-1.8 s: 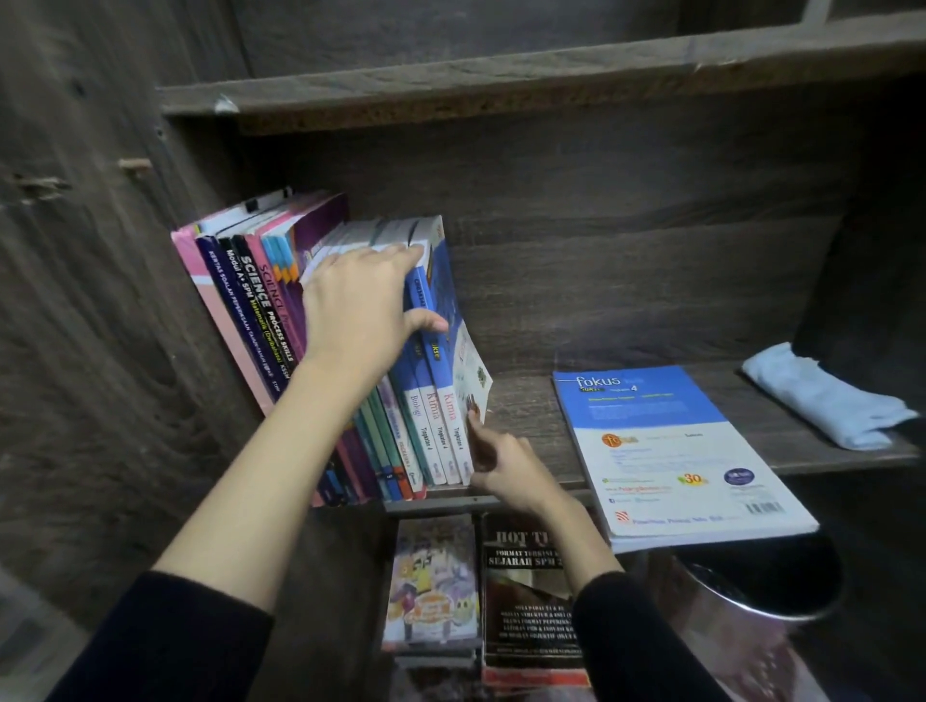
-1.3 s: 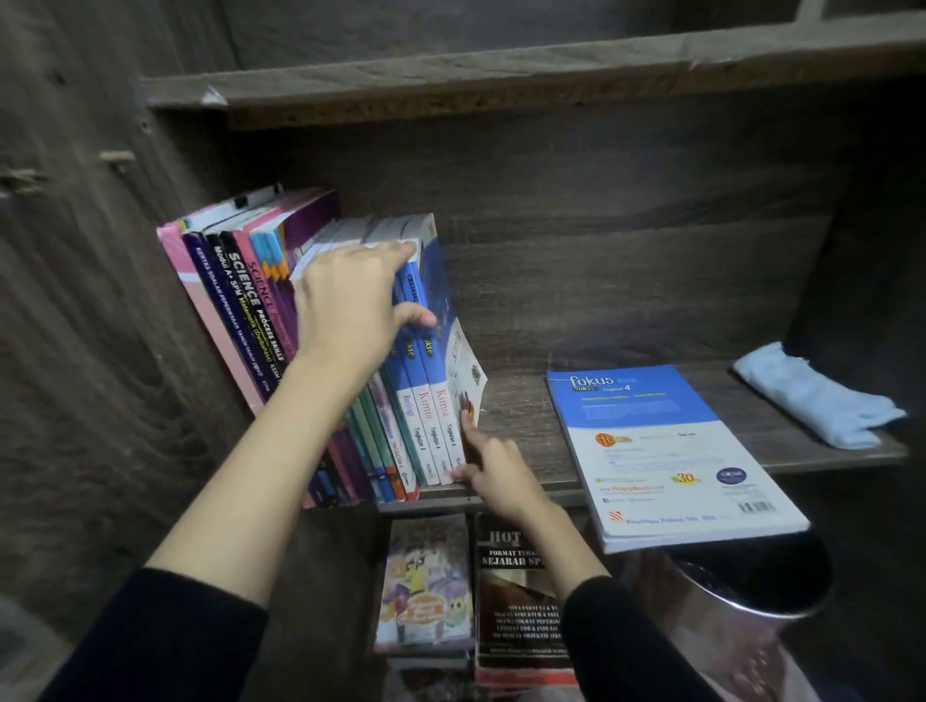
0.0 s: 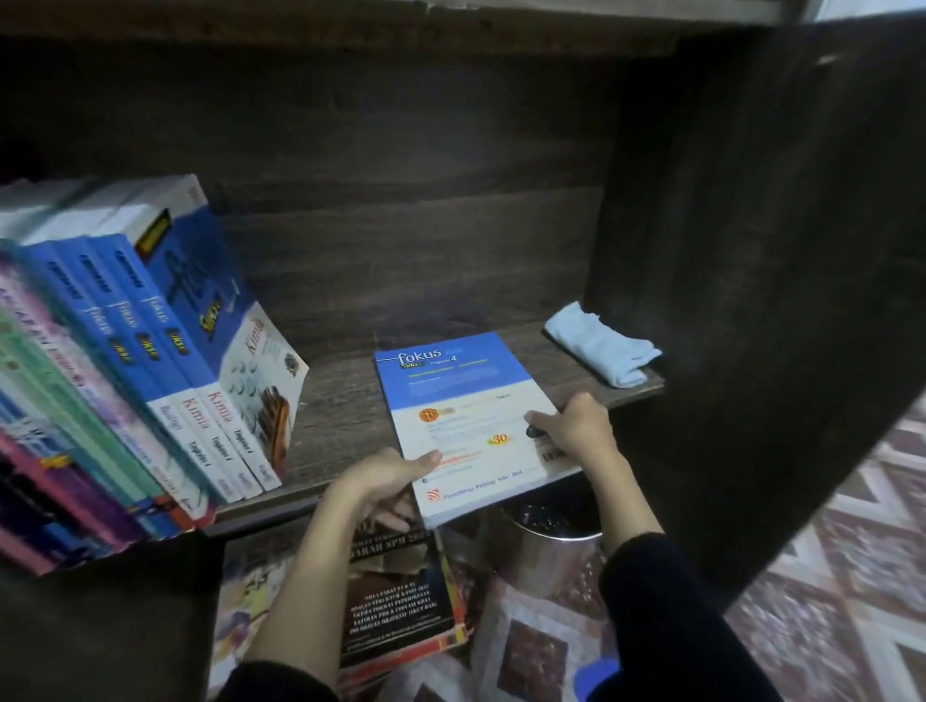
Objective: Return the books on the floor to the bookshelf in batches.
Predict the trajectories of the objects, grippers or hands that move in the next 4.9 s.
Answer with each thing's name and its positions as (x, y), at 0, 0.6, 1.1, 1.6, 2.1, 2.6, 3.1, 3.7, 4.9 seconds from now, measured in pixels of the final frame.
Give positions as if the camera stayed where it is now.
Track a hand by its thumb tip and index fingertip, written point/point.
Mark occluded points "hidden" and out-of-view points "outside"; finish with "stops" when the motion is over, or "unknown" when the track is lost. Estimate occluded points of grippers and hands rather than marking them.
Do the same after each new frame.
blue and white Fizik book: (470, 412) (461, 414) (458, 363) (379, 269) (233, 290) (210, 310) (232, 335) (240, 352) (248, 344)
left hand: (439, 454)/(430, 480) (396, 420)/(406, 432) (376, 405)/(389, 404) (401, 138)/(321, 117) (218, 209)/(170, 51) (196, 282)/(119, 156) (228, 301)/(162, 213) (229, 331)/(161, 193) (224, 478)/(234, 463)
right hand: (523, 414)/(540, 426) (499, 429)/(518, 414) (499, 380)/(502, 344) (399, 342)/(420, 262) (263, 399)/(268, 312) (235, 448)/(227, 365) (236, 435)/(249, 372) (285, 498)/(277, 402) (369, 481)/(372, 480)

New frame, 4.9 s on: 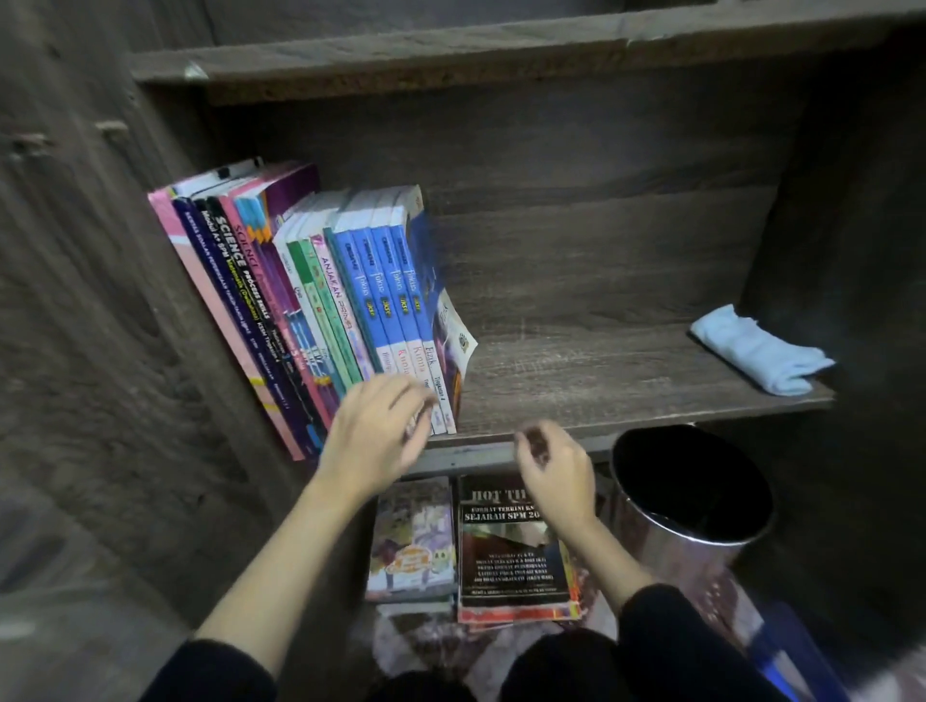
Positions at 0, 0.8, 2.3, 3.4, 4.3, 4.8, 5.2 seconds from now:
black Hot Tips book: (511, 547) (510, 542) (535, 553) (562, 522) (629, 404) (580, 384) (569, 384)
orange Matematik book: (517, 615) (517, 617) (541, 629) (569, 576) (636, 488) (595, 466) (574, 464)
left hand: (427, 406)/(430, 399) (481, 548)/(473, 520) (503, 539)/(464, 531) (516, 515)/(523, 530) (554, 387)/(547, 398) (532, 387)/(520, 388) (532, 394)/(520, 394)
right hand: (519, 437)/(520, 438) (538, 530)/(562, 554) (553, 556)/(569, 553) (608, 531)/(613, 535) (683, 397)/(703, 397) (619, 395)/(630, 380) (588, 399)/(629, 364)

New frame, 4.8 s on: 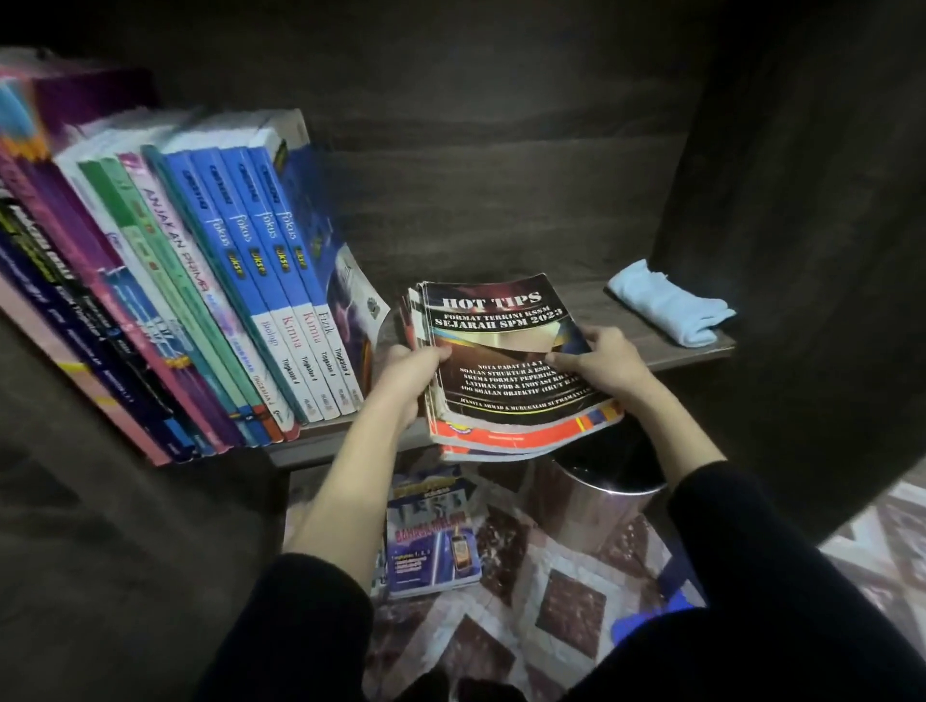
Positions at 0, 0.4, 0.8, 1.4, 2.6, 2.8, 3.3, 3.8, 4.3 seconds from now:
black Hot Tips book: (503, 347) (491, 348) (495, 345) (489, 308) hidden hidden hidden hidden hidden
orange Matematik book: (521, 434) (499, 436) (487, 432) (501, 373) (561, 344) (570, 346) (556, 347) stops
pale green Ekonomi book: hidden hidden hidden hidden (540, 428) (568, 434) (565, 429) (574, 354) (574, 354)
left hand: (452, 353)/(439, 355) (452, 361)/(439, 362) (450, 357)/(442, 359) (458, 276)/(460, 299) (502, 342)/(492, 345) (512, 349)/(498, 355) (505, 345)/(504, 352) (518, 350)/(505, 365) (515, 356)/(503, 362)
right hand: (543, 356)/(553, 340) (512, 363)/(552, 323) (506, 477)/(504, 368) (537, 381)/(524, 322) (575, 365)/(611, 403) (587, 361)/(685, 407) (621, 365)/(692, 377) (601, 353)/(687, 354) (574, 337)/(644, 334)

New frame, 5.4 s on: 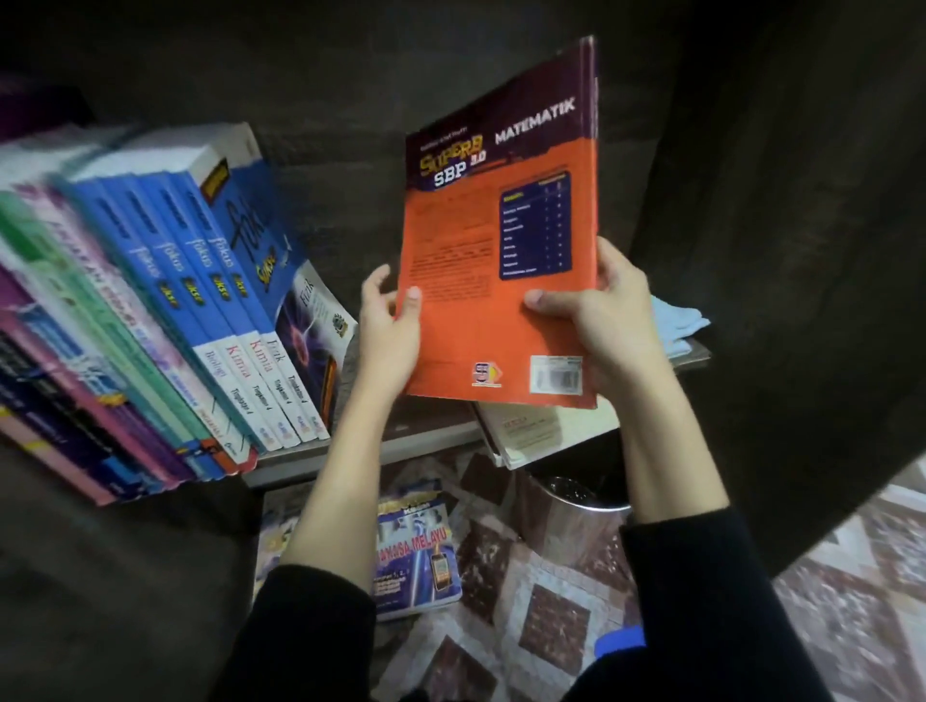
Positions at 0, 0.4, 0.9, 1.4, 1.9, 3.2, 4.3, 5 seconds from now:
orange Matematik book: (499, 246) (381, 240) (293, 295) (298, 298) (304, 307) (307, 289) (295, 287) (291, 287)
pale green Ekonomi book: (543, 427) (543, 427) (543, 427) (543, 427) (543, 427) (543, 427) (543, 427) (526, 367)
left hand: (412, 289)/(389, 267) (345, 110)/(277, 75) (262, 223)/(195, 83) (273, 255)/(214, 151) (280, 283)/(207, 124) (261, 262)/(191, 136) (181, 209)/(169, 117) (490, 366)/(458, 395)
right hand: (528, 303)/(547, 252) (409, 330)/(416, 261) (308, 392)/(308, 302) (301, 381)/(297, 307) (338, 454)/(325, 354) (326, 424)/(328, 356) (413, 354)/(389, 317) (573, 367)/(619, 378)

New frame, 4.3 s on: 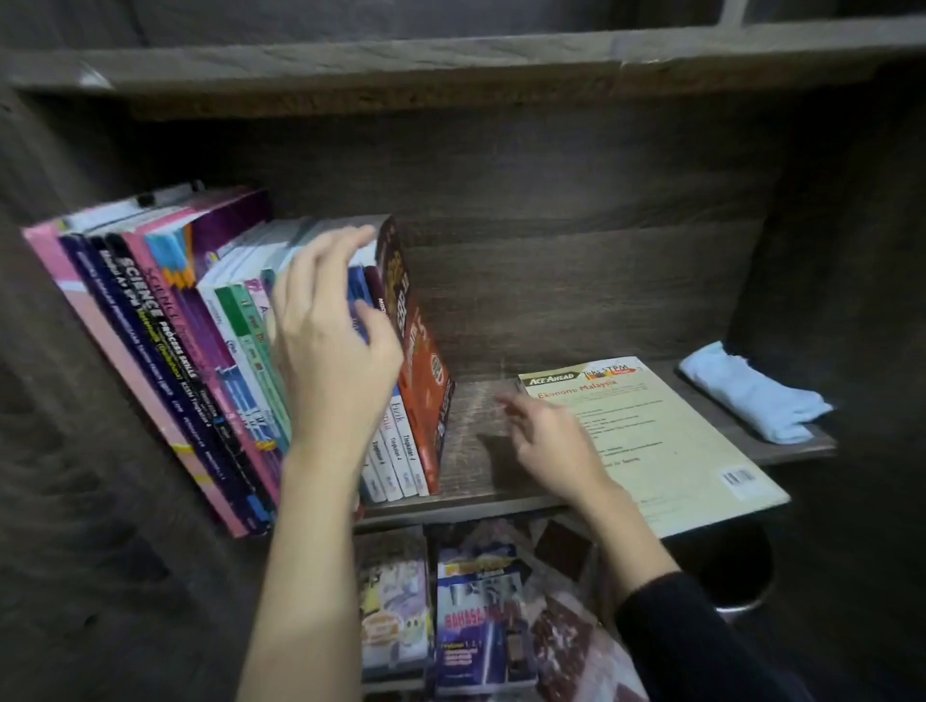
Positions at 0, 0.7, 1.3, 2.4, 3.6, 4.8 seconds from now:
orange Matematik book: (415, 355) (401, 382) stops
pale green Ekonomi book: (648, 439) (621, 445) (603, 441) (415, 329) (421, 361) (423, 361)
left hand: (357, 299)/(359, 230) (588, 440)/(553, 465) (539, 445)/(534, 449) (417, 247)/(292, 162) (420, 311)/(377, 240) (406, 305)/(371, 247)
right hand: (514, 422)/(492, 385) (676, 447)/(726, 462) (660, 449)/(672, 431) (451, 446)/(448, 376) (425, 496)/(435, 396) (419, 492)/(437, 415)

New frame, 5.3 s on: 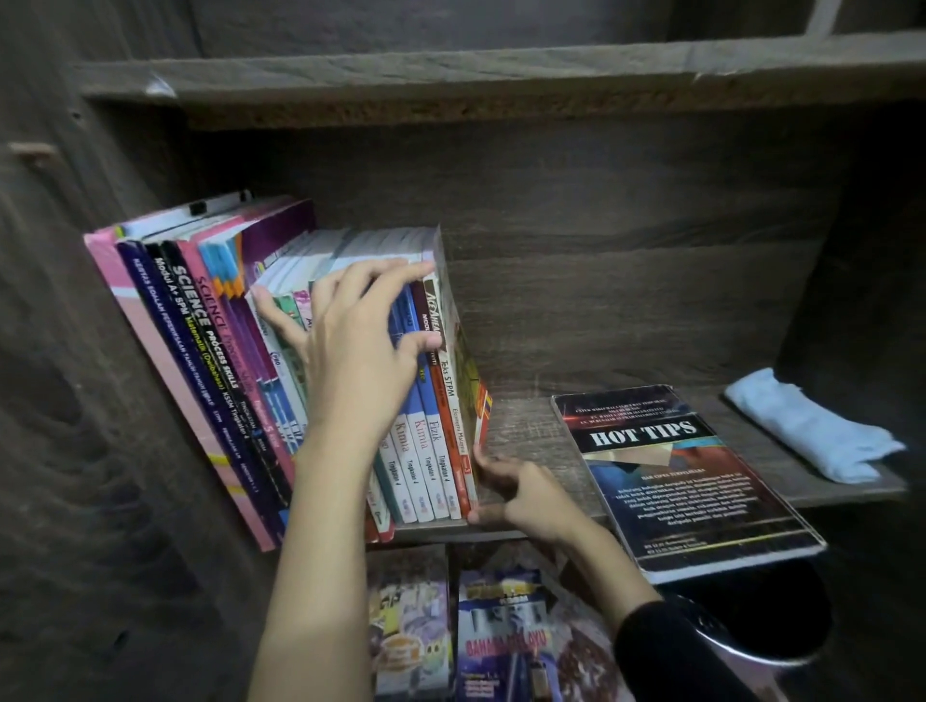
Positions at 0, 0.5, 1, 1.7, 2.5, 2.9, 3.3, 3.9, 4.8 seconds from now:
black Hot Tips book: (673, 475) (673, 475) (673, 475) (673, 475) (664, 476) (642, 475) (662, 419) (571, 330) (485, 393)
pale green Ekonomi book: (459, 376) (461, 376) (458, 374) (441, 362) (441, 362) (441, 362) (441, 362) (441, 362) hidden
left hand: (441, 317)/(427, 248) (440, 321)/(424, 251) (439, 323)/(426, 257) (566, 340)/(579, 324) (614, 480)/(604, 499) (581, 461)/(584, 471) (572, 432)/(595, 443) (630, 210)/(537, 104) (469, 332)/(458, 283)
right hand: (458, 520)/(470, 439) (459, 506)/(472, 439) (458, 512)/(474, 437) (667, 420)/(662, 407) (707, 483)/(738, 494) (689, 490)/(692, 466) (711, 425)/(721, 376) (545, 423)/(572, 338) (442, 472)/(472, 401)

